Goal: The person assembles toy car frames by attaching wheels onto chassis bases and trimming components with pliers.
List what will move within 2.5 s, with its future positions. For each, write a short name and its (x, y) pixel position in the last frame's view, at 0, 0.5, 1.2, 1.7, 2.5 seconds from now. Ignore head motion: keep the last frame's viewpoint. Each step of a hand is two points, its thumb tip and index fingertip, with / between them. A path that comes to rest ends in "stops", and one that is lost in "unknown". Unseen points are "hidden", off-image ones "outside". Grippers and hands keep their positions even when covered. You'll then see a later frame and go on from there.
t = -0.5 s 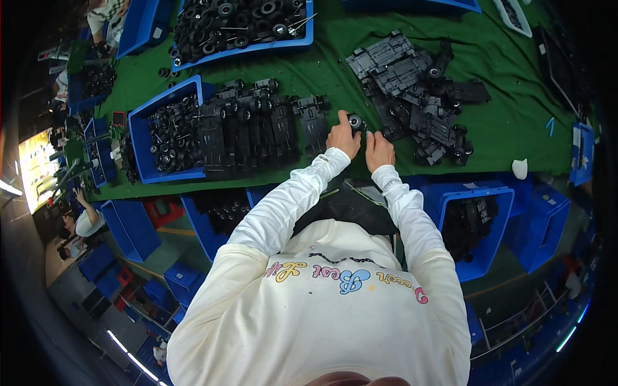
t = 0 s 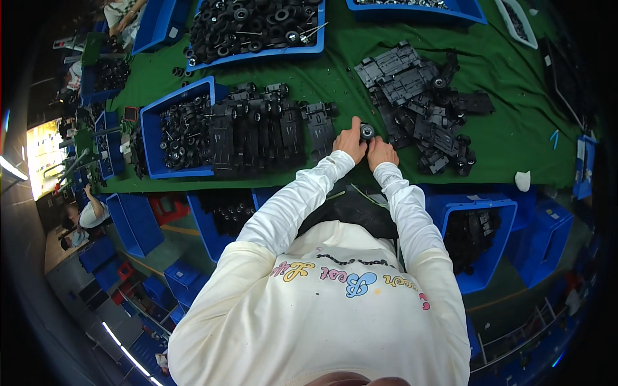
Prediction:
black toy car chassis with wheels: (367, 133) (360, 124) (357, 116) (366, 136) hidden
blue-handled pliers: hidden hidden (385, 126) (391, 138) hidden
left hand: (365, 142)/(358, 125) (361, 131)/(349, 112) (363, 131)/(350, 103) (367, 135)/(361, 113) (371, 133)/(368, 115)
right hand: (373, 137)/(377, 143) (382, 132)/(388, 139) (376, 111)/(378, 118) (378, 125)/(382, 125) (380, 128)/(384, 137)

